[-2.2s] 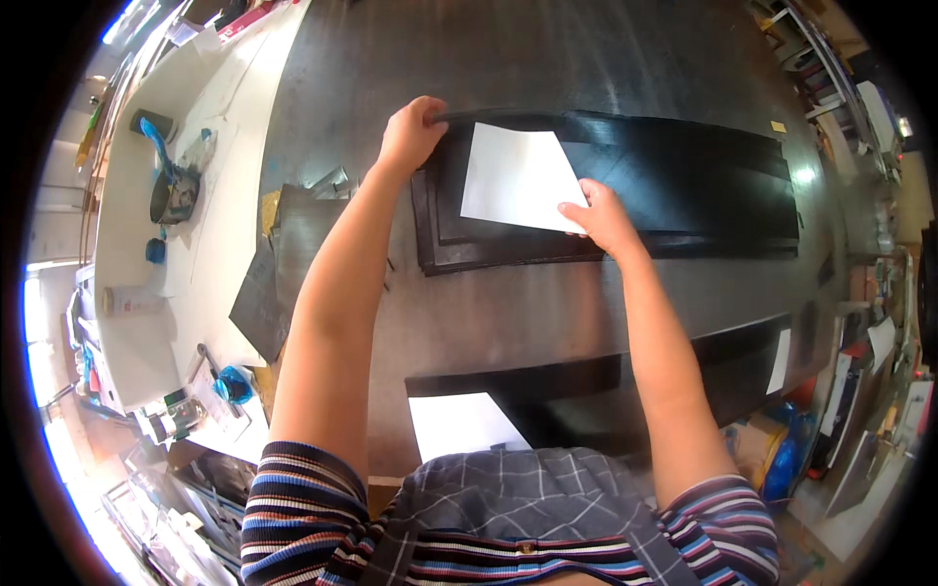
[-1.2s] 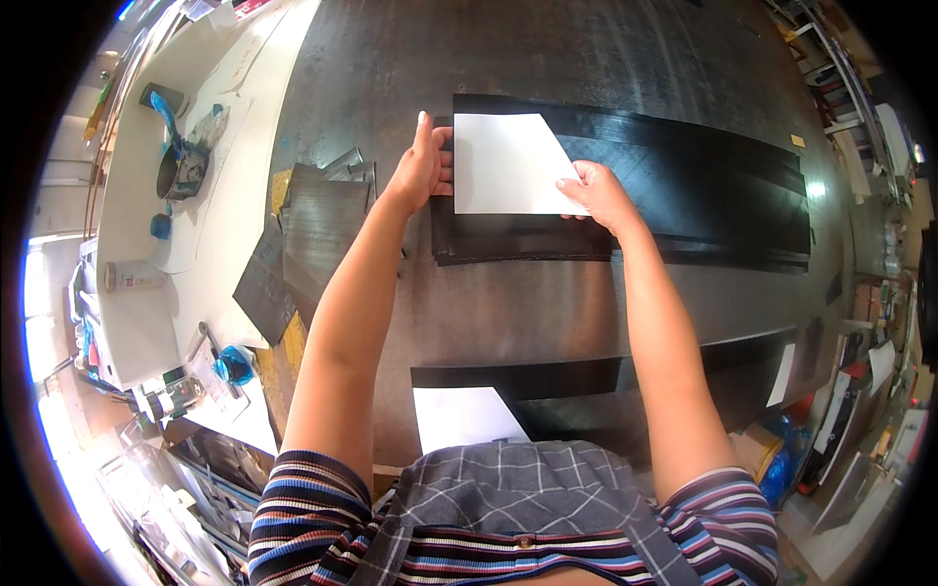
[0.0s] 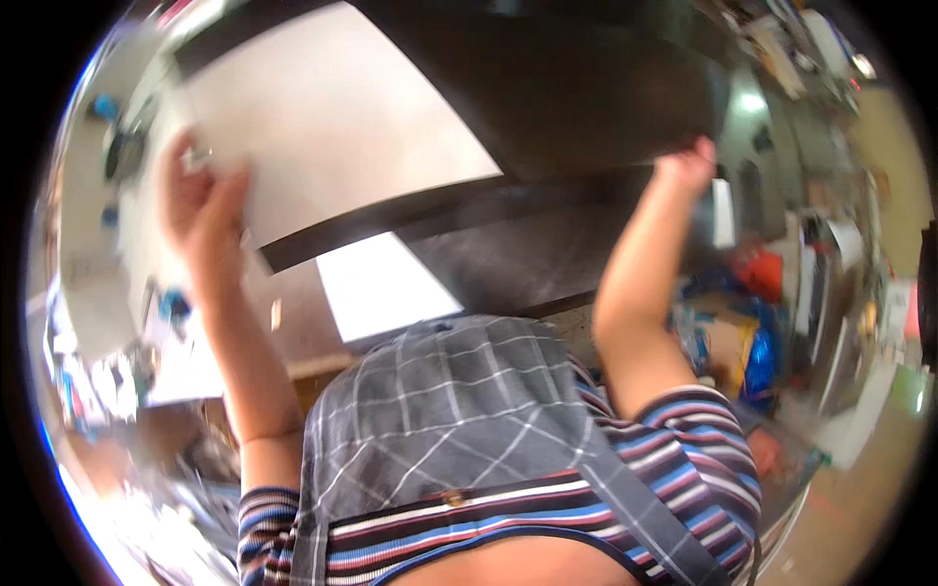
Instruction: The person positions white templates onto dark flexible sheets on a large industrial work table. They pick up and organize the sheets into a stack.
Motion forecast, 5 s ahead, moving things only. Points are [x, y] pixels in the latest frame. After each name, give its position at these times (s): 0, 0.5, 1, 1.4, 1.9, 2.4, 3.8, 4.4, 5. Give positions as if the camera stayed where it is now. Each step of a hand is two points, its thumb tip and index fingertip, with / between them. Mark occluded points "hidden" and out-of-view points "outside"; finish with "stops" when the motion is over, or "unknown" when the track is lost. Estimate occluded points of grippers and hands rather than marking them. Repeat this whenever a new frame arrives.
large white trapezoid template: [322, 132] [369, 266] [365, 277] [365, 275] [384, 283] stops
long black flexible sheet: [520, 95] [517, 219] [519, 219] [510, 231] [534, 250] stops
large white trapezoid template: hidden hidden hidden hidden [236, 145] [232, 146] [432, 68] [439, 65] [446, 61]
long black flexible sheet: hidden [494, 36] [494, 36] [494, 36] [494, 36] [494, 36] [536, 46] [542, 45] [553, 47]
left hand: [234, 171]/[204, 134] [336, 273]/[317, 258] [331, 280]/[310, 265] [324, 267]/[304, 256] [222, 111]/[216, 99] [217, 125]/[213, 120] [333, 36]/[343, 21] [342, 32]/[345, 18] [328, 22]/[334, 24]
right hand: [705, 135]/[696, 112] [651, 241]/[650, 240] [642, 246]/[642, 262] [649, 251]/[645, 271] [628, 241]/[626, 260] [595, 218]/[600, 229] [478, 75]/[483, 76] [485, 72]/[487, 73] [492, 72]/[492, 72]

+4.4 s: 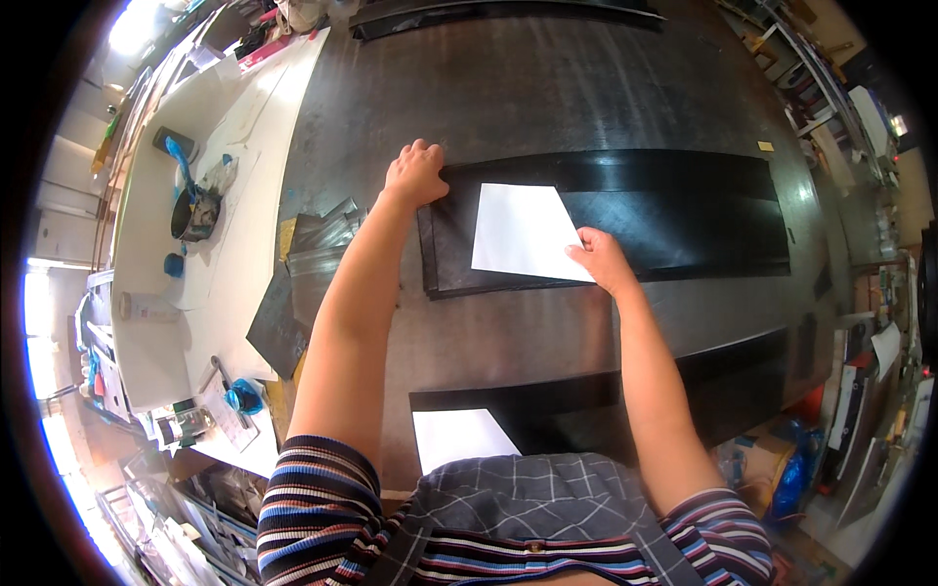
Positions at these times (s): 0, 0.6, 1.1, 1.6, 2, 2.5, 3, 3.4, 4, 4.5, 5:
large white trapezoid template: [525, 234] [533, 232] [533, 231] [512, 235] [494, 232] [492, 229] [492, 228] [503, 209] [402, 316] [426, 254] [363, 275]
long black flexible sheet: [616, 212] [625, 214] [624, 211] [624, 212] [619, 216] [617, 215] [618, 214] [633, 210] [610, 265] [567, 232] [542, 234]
left hand: [434, 182]/[437, 167] [421, 169]/[425, 168] [424, 164]/[425, 167] [414, 169]/[444, 194] [414, 190]/[445, 207] [417, 189]/[450, 204] [458, 228]/[454, 209] [469, 203]/[457, 172] [349, 337]/[324, 311] [390, 257]/[379, 244] [340, 299]/[321, 285]
right hand: [567, 247]/[568, 245] [573, 249]/[573, 246] [572, 246]/[572, 243] [557, 242]/[567, 246] [542, 230]/[551, 236] [538, 231]/[544, 236] [539, 229]/[546, 233] [607, 277]/[596, 287] [737, 287]/[733, 270] [679, 257]/[675, 264] [741, 326]/[751, 327]

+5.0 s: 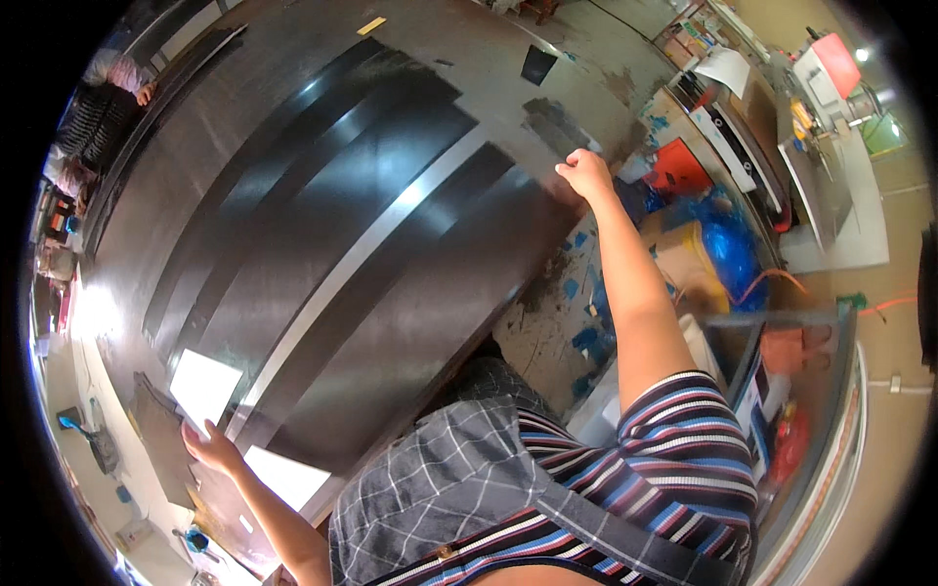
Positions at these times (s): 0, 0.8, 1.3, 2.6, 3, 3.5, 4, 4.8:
long black flexible sheet: [319, 234] [302, 220] stops
small white tapered template: [557, 135] [437, 221] [454, 233] [494, 208] [503, 201] [501, 202] [503, 200] [504, 224]
left hand: [203, 420]/[183, 420] [471, 268]/[449, 253] [440, 269]/[441, 266] [481, 237]/[475, 247] [481, 229]/[481, 243] [479, 230]/[479, 242] [475, 228]/[460, 212] [508, 182]/[485, 175]
right hand: [557, 167]/[571, 162] [452, 277]/[449, 244] [507, 223]/[506, 188] [522, 197]/[522, 198] [522, 201]/[521, 203] [519, 208]/[520, 205] [508, 224]/[518, 210] [526, 147]/[527, 133]

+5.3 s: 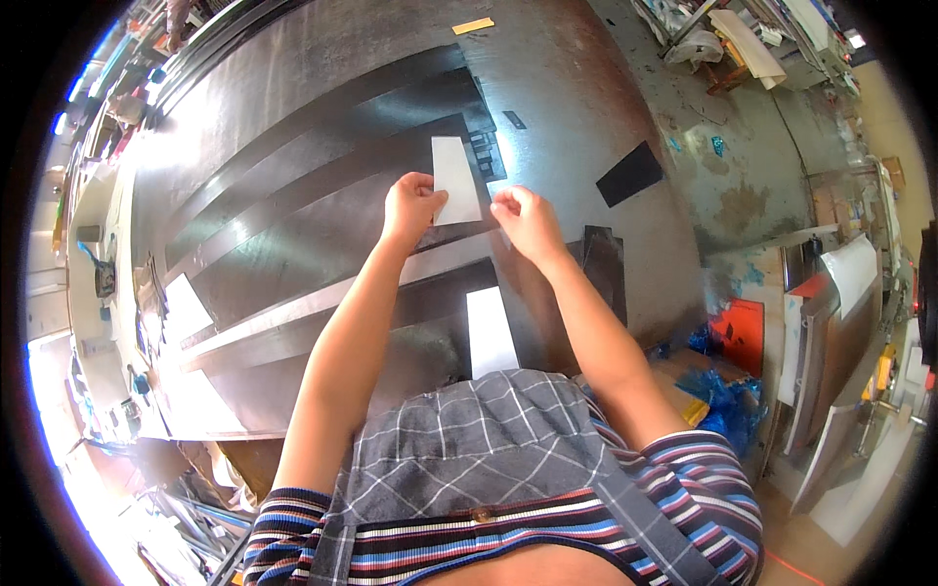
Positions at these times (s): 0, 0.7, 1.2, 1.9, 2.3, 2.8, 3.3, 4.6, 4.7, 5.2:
large white trapezoid template: [185, 309] [185, 309] [185, 309] [185, 309] [185, 309] [184, 332] [203, 399] [206, 375] stops
long black flexible sheet: [315, 234] [315, 234] [315, 234] [315, 234] [315, 234] [293, 281] [317, 366] [349, 309] stops
small white tapered template: [454, 180] [457, 191] [455, 199] [462, 203] [467, 193] [484, 196] [498, 294] [476, 293] stops
small white tapered template: hidden hidden hidden hidden hidden hidden hidden [578, 241] [576, 239] [407, 213]
left hand: [444, 193]/[440, 190] [443, 203]/[437, 212] [442, 212]/[435, 220] [453, 209]/[446, 163] [424, 257]/[407, 220] [294, 299]/[290, 284] [335, 392]/[329, 377] [377, 338]/[373, 320] [390, 330]/[387, 313] [408, 239]/[410, 232]
right hand: [495, 205]/[498, 200] [487, 207]/[484, 197] [479, 221]/[474, 205] [494, 251]/[486, 236] [513, 196]/[504, 195] [501, 203]/[498, 200] [518, 314]/[514, 310] [579, 265]/[597, 255] [576, 261]/[591, 252] [452, 182]/[456, 173]

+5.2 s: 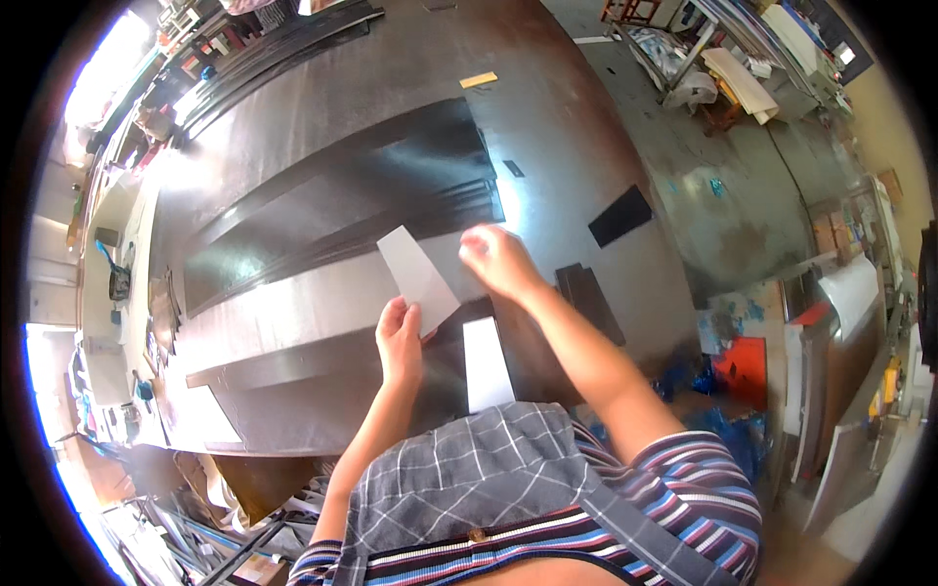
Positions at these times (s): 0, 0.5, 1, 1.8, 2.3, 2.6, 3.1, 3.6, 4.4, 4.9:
small white tapered template: [418, 278] [388, 293] [342, 266] [487, 229] [490, 230] [489, 232] [487, 230] [497, 230] [492, 347] [481, 355]
long black flexible sheet: [337, 198] [344, 202] [368, 194] [351, 260] [351, 260] [351, 260] [351, 260] [331, 256] [303, 410] [364, 384]
left hand: [418, 306]/[421, 298] [387, 316]/[388, 309] [336, 291]/[333, 290] [473, 239]/[467, 250] [475, 241]/[469, 252] [475, 242]/[469, 253] [475, 242]/[477, 217] [415, 304]/[394, 267] [359, 424]/[354, 408] [353, 436]/[350, 414]
right hand: [465, 249]/[469, 238] [476, 126]/[485, 115] [495, 160]/[500, 161] [529, 217]/[536, 222] [525, 221]/[534, 224] [508, 235]/[530, 230] [504, 262]/[495, 244] [511, 226]/[507, 224] [506, 343]/[507, 342] [502, 352]/[525, 345]

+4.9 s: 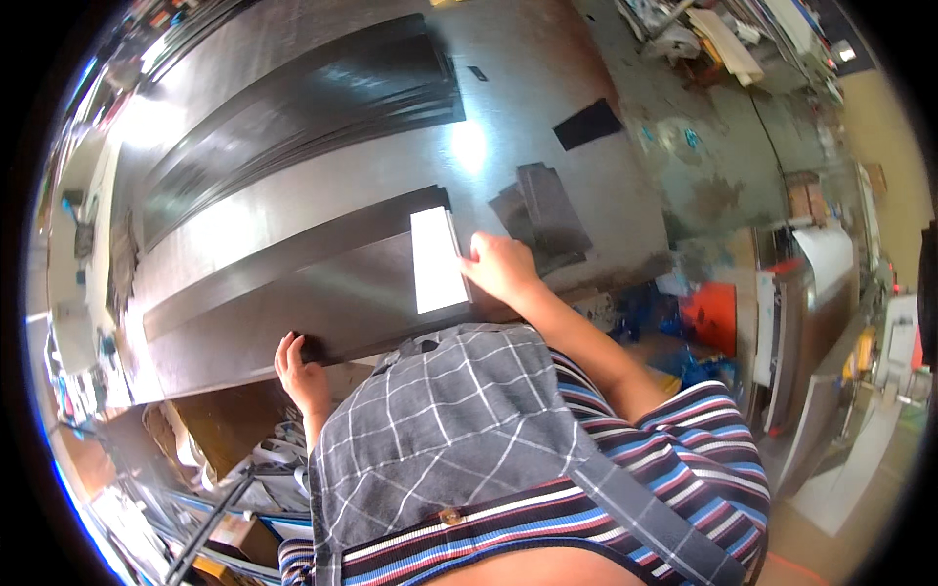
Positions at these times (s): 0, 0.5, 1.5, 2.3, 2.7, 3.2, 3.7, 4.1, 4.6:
long black flexible sheet: [308, 286] [255, 212] stops
small white tapered template: [548, 208] [563, 202] [321, 226] [315, 173] [342, 166] [342, 161] [432, 133] [444, 135] [449, 134]
long black flexible sheet: [300, 117] [300, 117] [307, 130] [323, 166] [312, 158] [309, 151] stops
left hand: [305, 366]/[301, 340] [350, 295]/[350, 276] [327, 246]/[329, 235] [312, 193]/[309, 190] [337, 179]/[338, 176] [336, 172]/[337, 169] [421, 134]/[418, 133] [428, 133]/[420, 142] [431, 134]/[425, 142]
right hand: [461, 260]/[485, 255] [562, 219]/[577, 220] [435, 33]/[435, 38] [460, 100]/[474, 105] [470, 99]/[472, 94] [468, 96]/[472, 95] [495, 112]/[493, 113] [485, 129]/[486, 132] [480, 132]/[485, 133]

